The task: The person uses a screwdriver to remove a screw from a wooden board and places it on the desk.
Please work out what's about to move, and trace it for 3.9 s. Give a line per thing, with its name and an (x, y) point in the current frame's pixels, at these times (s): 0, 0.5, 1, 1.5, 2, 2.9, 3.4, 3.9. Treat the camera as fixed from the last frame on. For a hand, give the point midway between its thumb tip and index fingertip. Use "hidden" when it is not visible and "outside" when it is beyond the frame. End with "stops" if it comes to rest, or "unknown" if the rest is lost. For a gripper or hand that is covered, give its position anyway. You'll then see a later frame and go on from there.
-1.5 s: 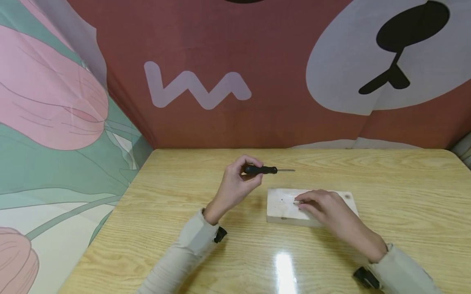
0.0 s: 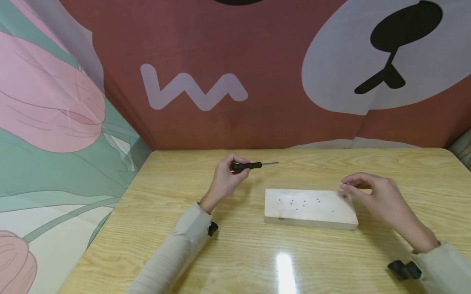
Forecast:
black-handled screwdriver: (254, 165) (244, 163) (241, 164) (241, 166) (241, 168) (241, 172) (242, 175) (243, 176)
small metal screw: (341, 185) (351, 183) (356, 185) (358, 188) (361, 192) (362, 193) (360, 195) (359, 196)
left hand: (249, 168) (241, 165) (239, 166) (239, 167) (238, 168) (239, 174) (240, 181) (241, 182)
right hand: (345, 187) (354, 186) (360, 187) (361, 189) (363, 193) (366, 197) (365, 201) (365, 202)

